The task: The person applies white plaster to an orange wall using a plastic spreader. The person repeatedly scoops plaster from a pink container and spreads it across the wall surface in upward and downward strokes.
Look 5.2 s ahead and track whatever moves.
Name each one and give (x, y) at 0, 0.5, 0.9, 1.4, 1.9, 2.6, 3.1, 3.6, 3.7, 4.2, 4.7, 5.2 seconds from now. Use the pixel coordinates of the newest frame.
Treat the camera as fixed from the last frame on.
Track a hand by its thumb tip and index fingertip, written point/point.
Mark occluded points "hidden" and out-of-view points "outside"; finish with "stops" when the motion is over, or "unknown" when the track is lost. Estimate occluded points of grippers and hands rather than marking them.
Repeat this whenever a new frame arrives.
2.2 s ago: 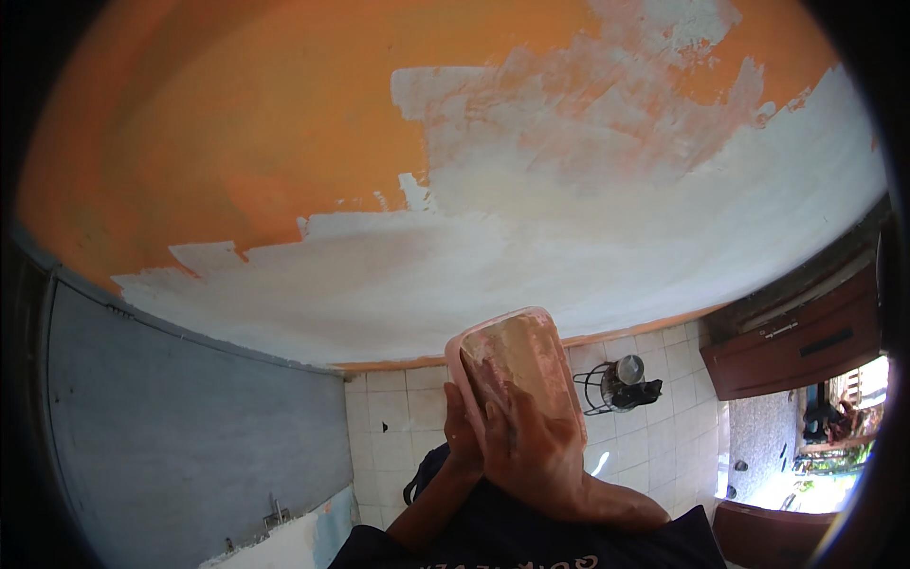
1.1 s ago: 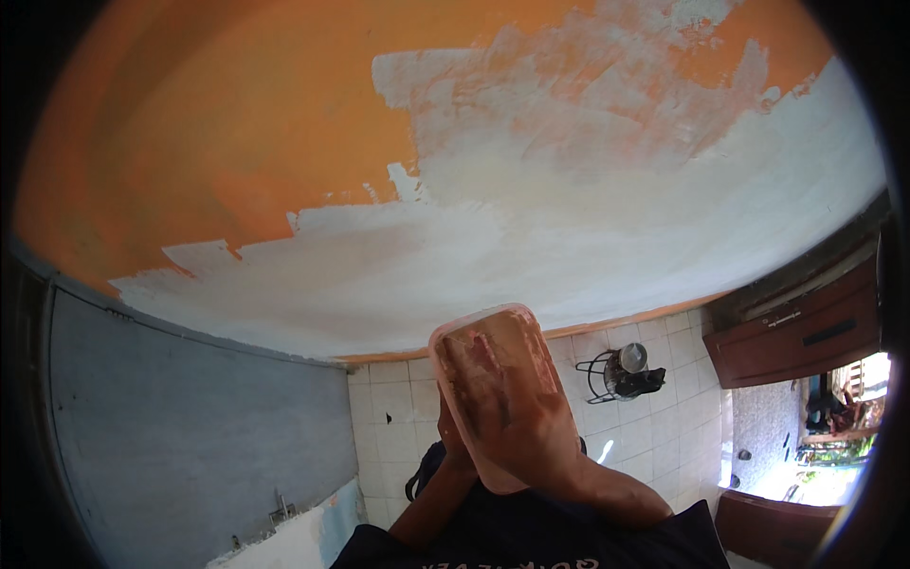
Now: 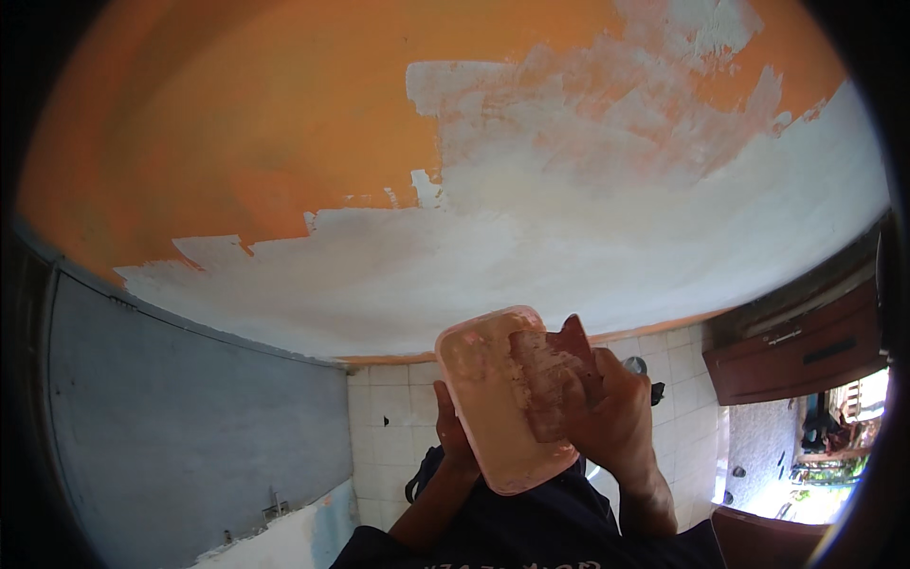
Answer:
pink plastic plaster container: (505, 400) (514, 397) (508, 396) (505, 385) (500, 382) (502, 366) (498, 374) (497, 373) (497, 374) (501, 366) (498, 377) (497, 411)
red plastic spreader: (555, 378) (525, 379) (565, 377) (560, 375) (552, 374) (568, 336) (562, 358) (559, 355) (555, 348) (576, 309) (564, 345) (595, 337)
left hand: (431, 385)/(482, 352) (442, 379)/(494, 353) (435, 378)/(494, 345) (437, 369)/(493, 340) (435, 370)/(484, 343) (433, 357)/(484, 333) (430, 365)/(478, 340) (430, 363)/(479, 339) (430, 363)/(479, 338) (434, 357)/(487, 335) (437, 367)/(483, 349) (428, 409)/(480, 379)
right hand: (570, 379)/(582, 377) (541, 383)/(555, 376) (585, 375)/(592, 372) (585, 370)/(586, 375) (574, 371)/(575, 371) (595, 351)/(588, 325) (583, 374)/(591, 362) (578, 371)/(587, 356) (574, 366)/(579, 346) (602, 324)/(580, 295) (590, 360)/(567, 321) (625, 367)/(608, 341)

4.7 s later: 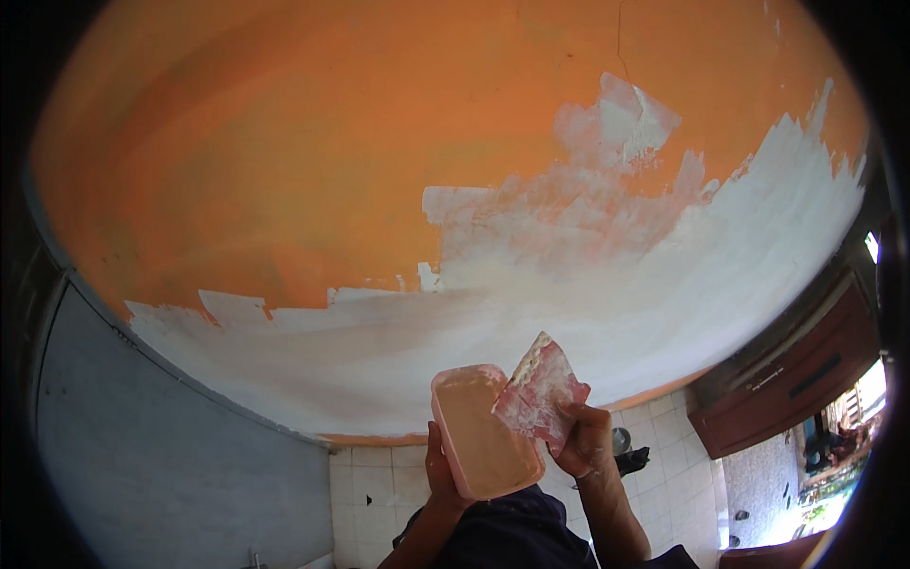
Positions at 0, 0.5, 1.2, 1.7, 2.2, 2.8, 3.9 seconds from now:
pink plastic plaster container: (486, 431) (487, 458) (491, 479) (490, 458) (514, 422) (562, 436) (546, 445)
red plastic spreader: (542, 394) (561, 370) (814, 204) hidden outside hidden (617, 411)
left hand: (432, 424)/(472, 408) (426, 457)/(471, 432) (431, 481)/(476, 451) (433, 464)/(471, 440) (460, 421)/(498, 407) (507, 430)/(554, 416) (477, 438)/(525, 407)
right hand: (564, 403)/(543, 376) (587, 389)/(573, 373) (830, 243)/(823, 212) unknown

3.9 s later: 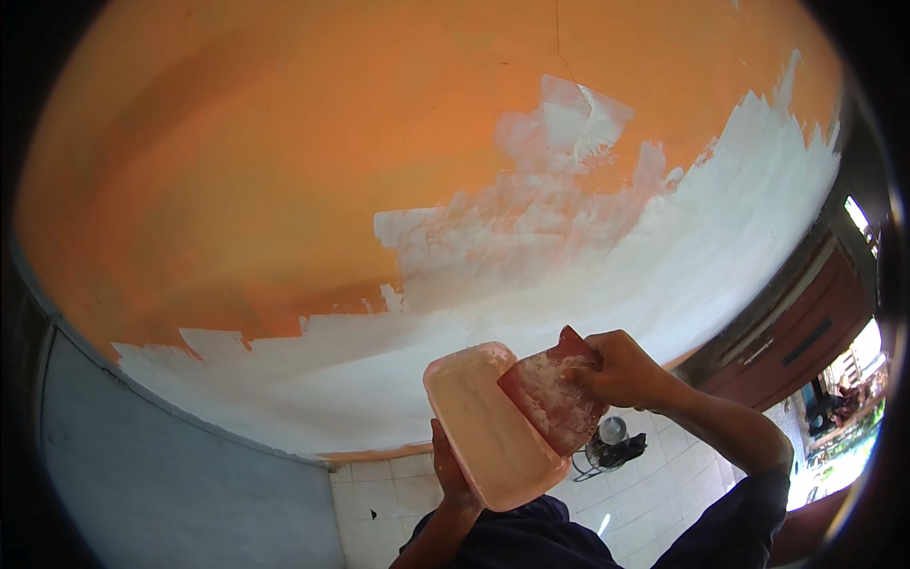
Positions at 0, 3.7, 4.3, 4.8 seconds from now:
pink plastic plaster container: (495, 425) (481, 434) (479, 435) (485, 431)
red plastic spreader: (556, 390) (600, 133) (614, 15) (652, 78)
left hand: (431, 422)/(473, 393) (427, 442)/(460, 419) (426, 441)/(461, 418) (433, 435)/(468, 411)
right hand: (570, 375)/(567, 368) (630, 177)/(613, 162) (657, 64)/(640, 44) (685, 117)/(673, 96)

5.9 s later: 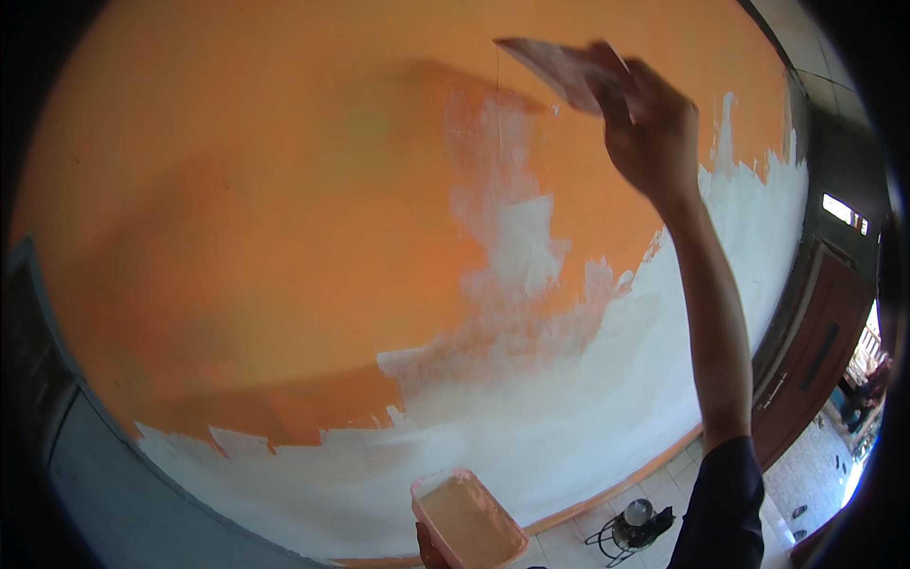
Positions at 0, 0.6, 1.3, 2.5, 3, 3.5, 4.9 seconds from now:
red plastic spreader: (572, 73) (481, 157) (485, 164) (520, 82) (518, 177) (482, 288) (511, 505)
right hand: (602, 82)/(600, 74) (502, 203)/(482, 188) (532, 193)/(500, 182) (571, 112)/(541, 96) (566, 212)/(537, 194) (510, 318)/(486, 308) (520, 512)/(508, 483)

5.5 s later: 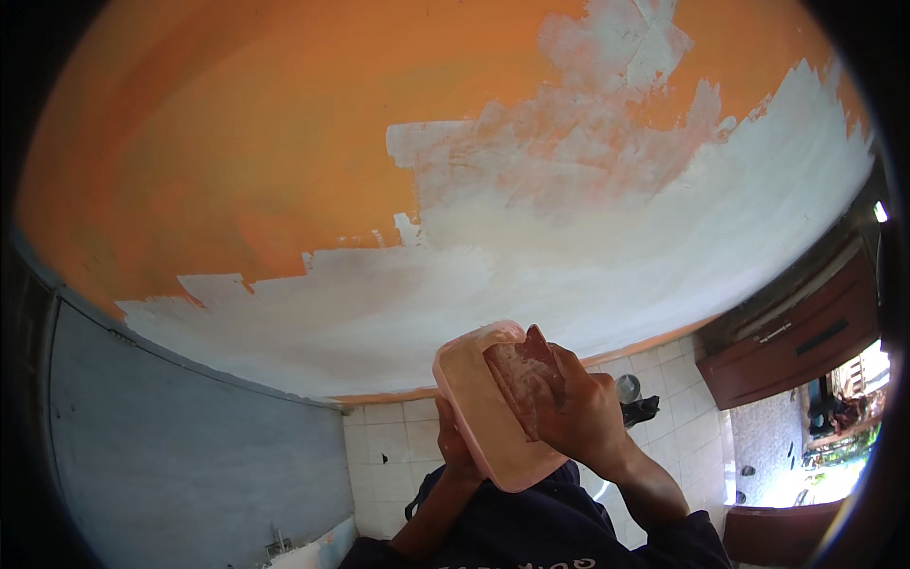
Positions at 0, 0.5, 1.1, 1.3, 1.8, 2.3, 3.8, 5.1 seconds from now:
pink plastic plaster container: (502, 405) (506, 411) (492, 412) (492, 414) (487, 415) (495, 416) (493, 401) (526, 380)
red plastic spreader: (525, 380) (515, 382) (486, 386) (481, 392) (479, 398) (497, 400) (562, 362) (718, 175)
left hand: (435, 397)/(482, 367) (440, 402)/(482, 377) (417, 408)/(463, 373) (422, 406)/(463, 374) (415, 407)/(459, 376) (428, 402)/(468, 373) (427, 393)/(473, 366) (463, 376)/(508, 349)
right hand: (542, 386)/(546, 349) (517, 384)/(521, 336) (493, 400)/(506, 351) (488, 402)/(502, 352) (492, 403)/(502, 349) (513, 404)/(517, 362) (576, 377)/(580, 356) (746, 192)/(729, 172)

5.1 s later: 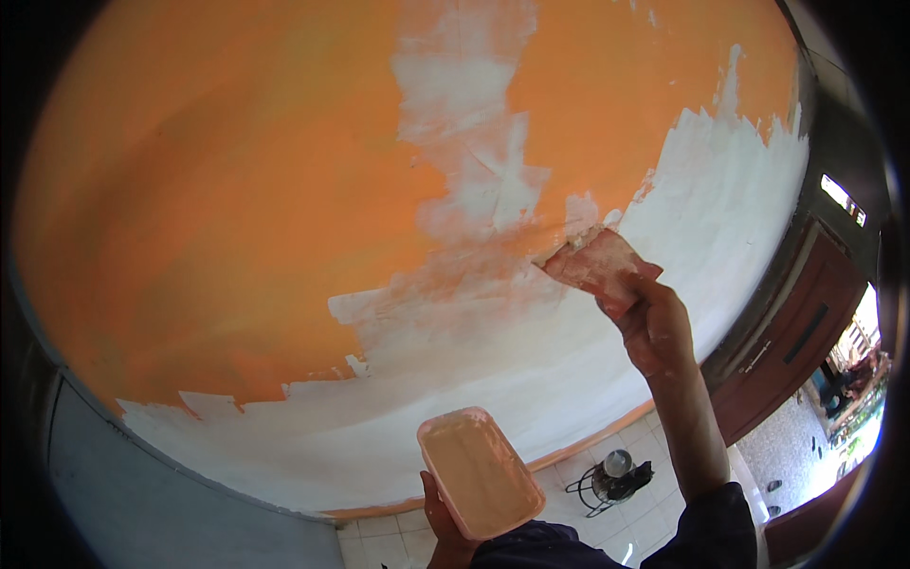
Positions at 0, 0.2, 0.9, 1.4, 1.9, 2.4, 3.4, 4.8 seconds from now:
red plastic spreader: (601, 269) (585, 292) (549, 229) (570, 150) (607, 216) (617, 266) (584, 226) (605, 234)
left hand: (423, 475)/(458, 450) (429, 473)/(467, 449) (425, 461)/(456, 437) (427, 463)/(458, 437) (428, 481)/(463, 455) (431, 489)/(464, 465) (420, 490)/(451, 467) (419, 491)/(451, 465)
right hand: (629, 274)/(614, 261) (610, 296)/(597, 285) (579, 188)/(569, 193) (607, 113)/(593, 125) (639, 217)/(615, 204) (623, 295)/(623, 275) (606, 266)/(604, 253) (626, 269)/(616, 251)

